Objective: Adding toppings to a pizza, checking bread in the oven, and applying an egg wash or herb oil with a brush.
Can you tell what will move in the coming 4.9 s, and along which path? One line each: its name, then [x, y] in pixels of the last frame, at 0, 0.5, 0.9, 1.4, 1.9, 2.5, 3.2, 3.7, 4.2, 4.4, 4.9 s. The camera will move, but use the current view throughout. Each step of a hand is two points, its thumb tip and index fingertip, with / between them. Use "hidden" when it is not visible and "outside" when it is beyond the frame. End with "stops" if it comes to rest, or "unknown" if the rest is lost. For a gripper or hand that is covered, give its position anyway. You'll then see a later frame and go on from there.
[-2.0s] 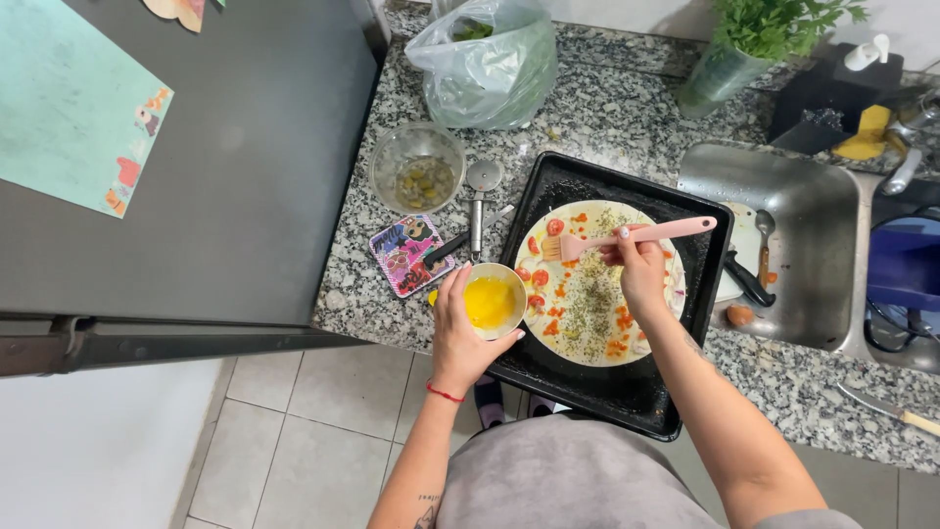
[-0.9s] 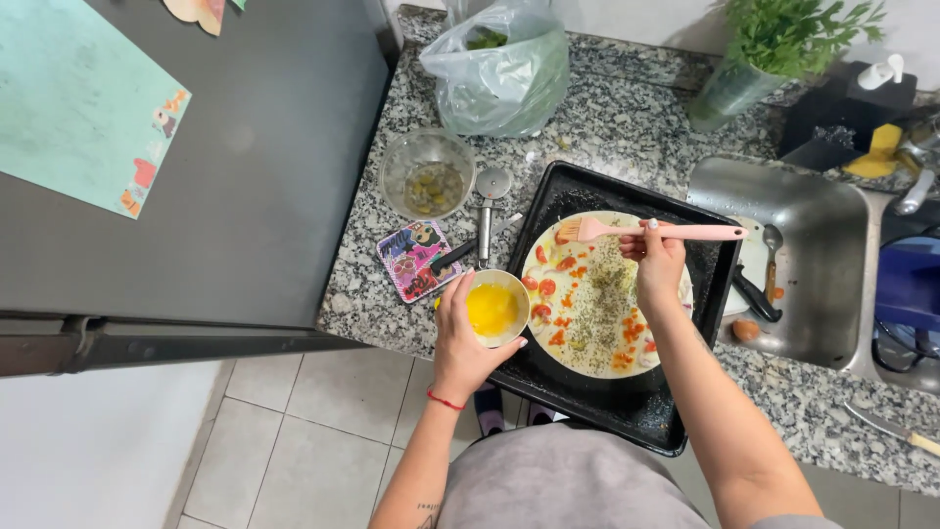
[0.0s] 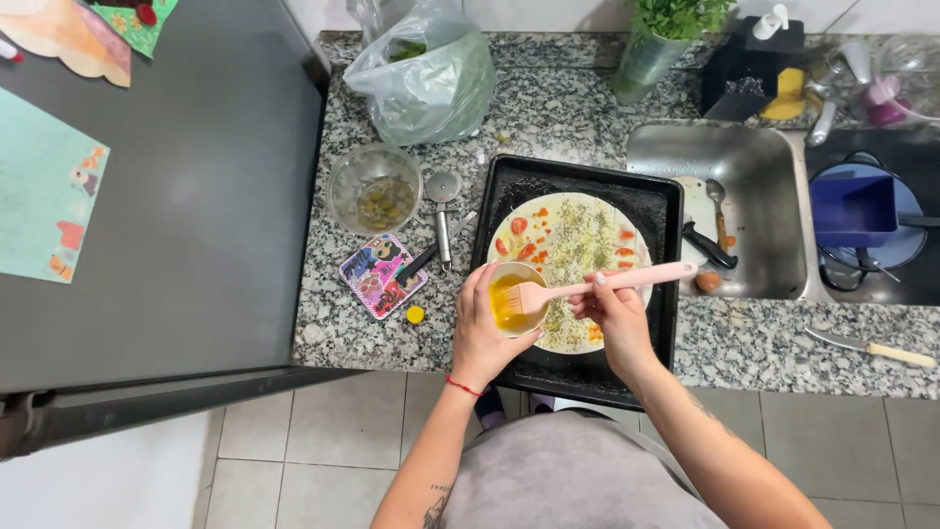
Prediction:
small bowl of egg wash: [513, 298] [487, 282] [461, 304] [458, 305] [459, 312] [497, 294] [468, 301] [469, 304] stops
pink silicone pastry brush: [599, 284] [620, 230] [616, 224] [624, 197] [631, 203] [617, 238] [617, 273] [610, 267] [602, 260] [610, 256] [621, 246]
left hand: [537, 332]/[491, 264] [515, 313]/[459, 253] [493, 333]/[430, 274] [490, 339]/[427, 280] [490, 340]/[425, 280] [522, 328]/[471, 261] [498, 331]/[442, 271] [499, 336]/[442, 274] stops
right hand: [595, 280]/[584, 280] [633, 227]/[617, 227] [613, 216]/[605, 222] [625, 189]/[615, 195] [623, 187]/[614, 192] [622, 227]/[608, 232] [624, 263]/[608, 269] [609, 259]/[596, 264] [603, 250]/[590, 256] [610, 246]/[597, 252] [622, 238]/[609, 243]

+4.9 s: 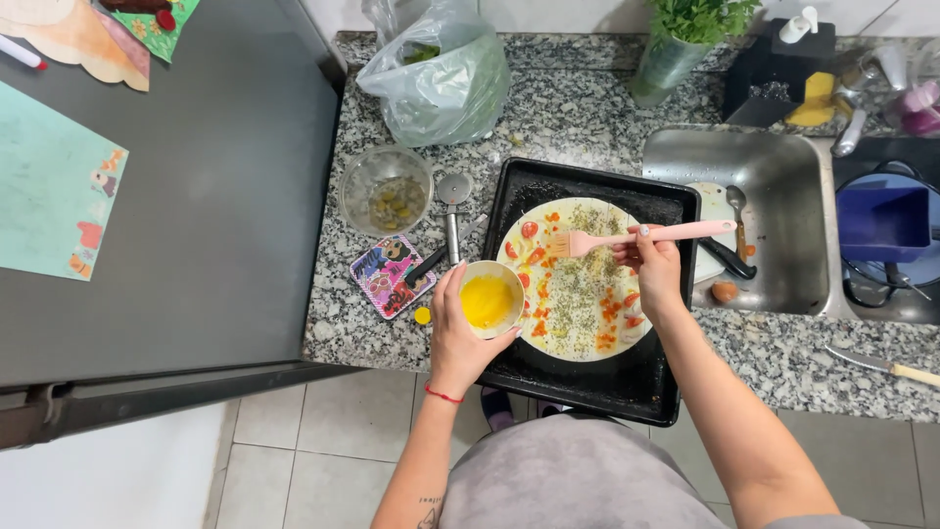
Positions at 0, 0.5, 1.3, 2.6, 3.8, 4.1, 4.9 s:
small bowl of egg wash: [488, 298] [500, 297] [535, 281] [529, 290] [563, 270] [544, 277] [549, 276]
pink silicone pastry brush: [640, 235] [648, 220] [687, 269] [652, 216] [657, 235] [683, 258] [684, 233]
left hand: [515, 329]/[459, 265] [525, 329]/[477, 261] [553, 317]/[516, 245] [556, 322]/[501, 259] [585, 306]/[544, 238] [566, 309]/[522, 245] [573, 310]/[525, 243]
right hand: [641, 227]/[628, 232] [655, 211]/[636, 216] [704, 259]/[685, 262] [652, 206]/[639, 211] [665, 228]/[650, 234] [691, 246]/[676, 255] [685, 224]/[672, 232]

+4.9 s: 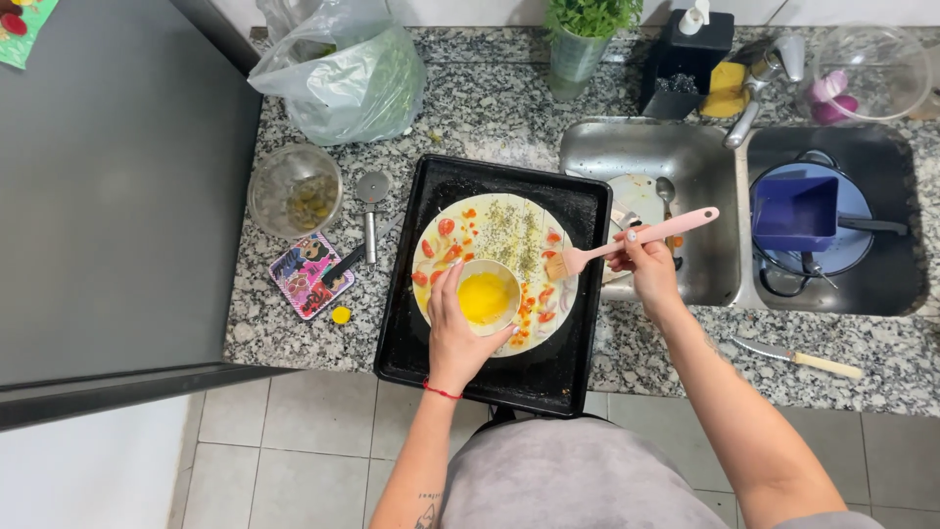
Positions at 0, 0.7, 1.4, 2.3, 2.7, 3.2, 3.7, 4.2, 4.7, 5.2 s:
small bowl of egg wash: [485, 295] [495, 295] [527, 290] [500, 297] [494, 302] [493, 299] [494, 297] [499, 290] [479, 300] [464, 312]
pink silicone pastry brush: [630, 241] [648, 225] [567, 262] [614, 234] [625, 215] [643, 194] [624, 190] [568, 234] [596, 202] [603, 176]
left hand: [512, 328]/[457, 264] [523, 330]/[470, 262] [551, 324]/[502, 256] [525, 328]/[472, 263] [523, 333]/[466, 270] [521, 334]/[462, 271] [523, 330]/[466, 267] [525, 324]/[469, 261] [509, 330]/[447, 271] [498, 342]/[430, 286]
right hand: [631, 232]/[619, 239] [654, 213]/[637, 219] [554, 269]/[551, 266] [609, 226]/[601, 237] [622, 206]/[613, 216] [643, 188]/[630, 195] [626, 186]/[611, 193] [577, 220]/[563, 232] [601, 188]/[591, 199] [607, 166]/[595, 175]

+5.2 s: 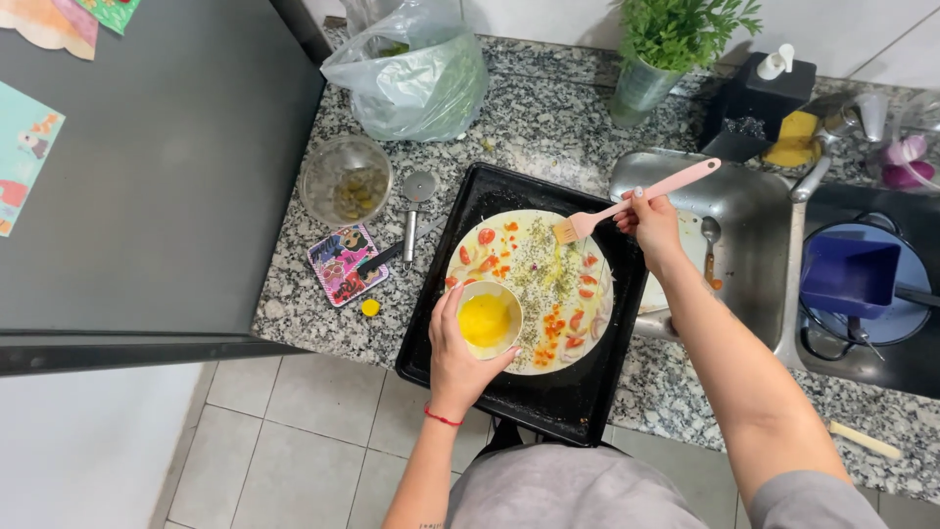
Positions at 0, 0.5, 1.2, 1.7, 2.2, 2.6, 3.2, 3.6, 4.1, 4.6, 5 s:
small bowl of egg wash: [486, 317] [483, 323] [491, 308] [467, 320] [464, 326] [465, 322] [508, 311] [463, 312] [449, 320] [456, 326] [465, 325]
pink silicone pastry brush: [634, 200] [636, 190] [526, 260] [597, 210] [615, 199] [648, 196] [603, 245] [564, 249] [560, 274] [587, 256] [607, 239]
left hand: [516, 351]/[457, 287] [513, 351]/[451, 290] [520, 341]/[461, 277] [500, 349]/[436, 292] [498, 354]/[433, 297] [497, 354]/[432, 296] [532, 348]/[482, 279] [491, 342]/[432, 286] [480, 347]/[417, 293] [486, 350]/[423, 296] [496, 351]/[433, 295]
right hand: [640, 190]/[626, 198] [639, 178]/[625, 185] [521, 261]/[517, 265] [600, 198]/[587, 208] [618, 186]/[605, 195] [654, 189]/[639, 195] [598, 241]/[588, 246] [571, 240]/[557, 249] [556, 270]/[547, 280] [587, 243]/[576, 255] [611, 227]/[597, 237]

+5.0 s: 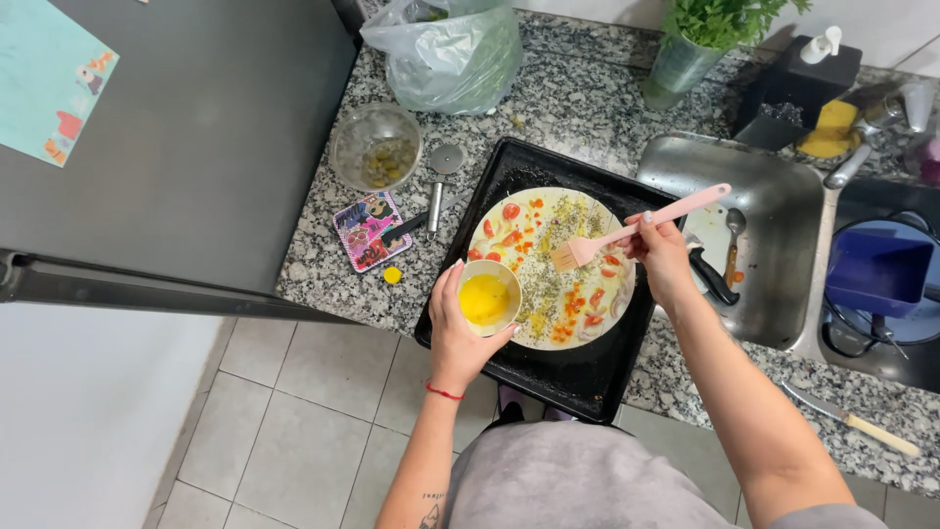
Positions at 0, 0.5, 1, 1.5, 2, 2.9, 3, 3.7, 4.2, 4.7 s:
small bowl of egg wash: [486, 297] [499, 296] [463, 292] [472, 294] [478, 302] [558, 301] [556, 300] [509, 299] stops
pink silicone pastry brush: [637, 226] [543, 247] [577, 251] [585, 238] [604, 229] [602, 259] [599, 259] [659, 243] [707, 250] [706, 236]
left hand: [514, 326]/[457, 263] [525, 328]/[473, 265] [495, 320]/[432, 266] [502, 326]/[441, 266] [507, 328]/[448, 267] [572, 340]/[534, 263] [572, 339]/[534, 264] [532, 335]/[482, 267] stops
right hand: [642, 214]/[627, 223] [543, 240]/[535, 248] [580, 236]/[570, 248] [587, 228]/[576, 238] [609, 215]/[596, 224] [598, 256]/[589, 261] [593, 259]/[583, 266] [663, 234]/[648, 241] [713, 240]/[694, 247] [713, 225]/[695, 232]

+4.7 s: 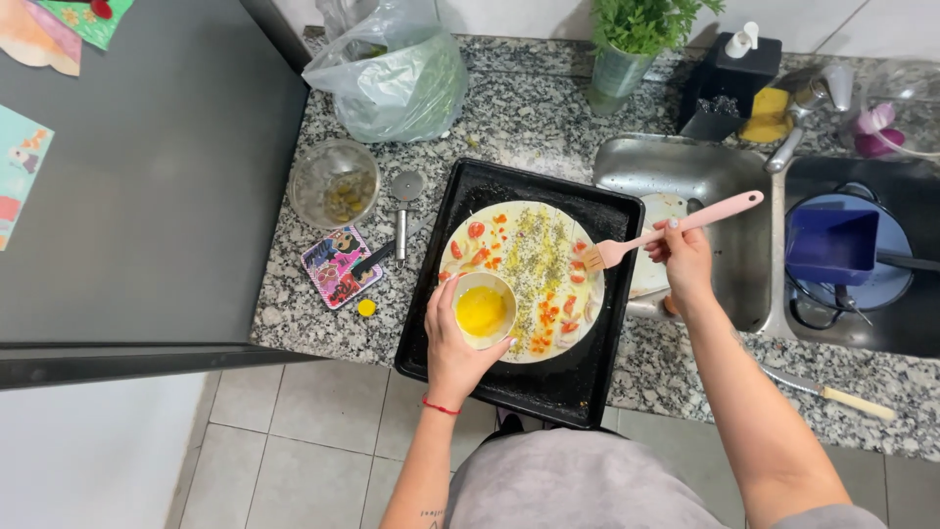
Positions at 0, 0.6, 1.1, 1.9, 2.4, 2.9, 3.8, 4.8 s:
small bowl of egg wash: [482, 309] [494, 305] [447, 312] [442, 313] [435, 310] [479, 283] [550, 116] [537, 116]
pink silicone pastry brush: [668, 229] [539, 249] [572, 199] [574, 209] [580, 210] [644, 198] [635, 271] [541, 119]
left hand: [510, 339]/[452, 276] [522, 336]/[463, 274] [480, 337]/[415, 287] [475, 336]/[405, 289] [471, 338]/[397, 290] [511, 313]/[444, 254] [561, 156]/[533, 81] [400, 346]/[375, 320]
right hand: [673, 219]/[658, 226] [536, 246]/[530, 249] [577, 186]/[563, 197] [581, 195]/[569, 204] [582, 204]/[571, 212] [645, 195]/[635, 198] [642, 304]/[629, 283] [533, 134]/[535, 119]

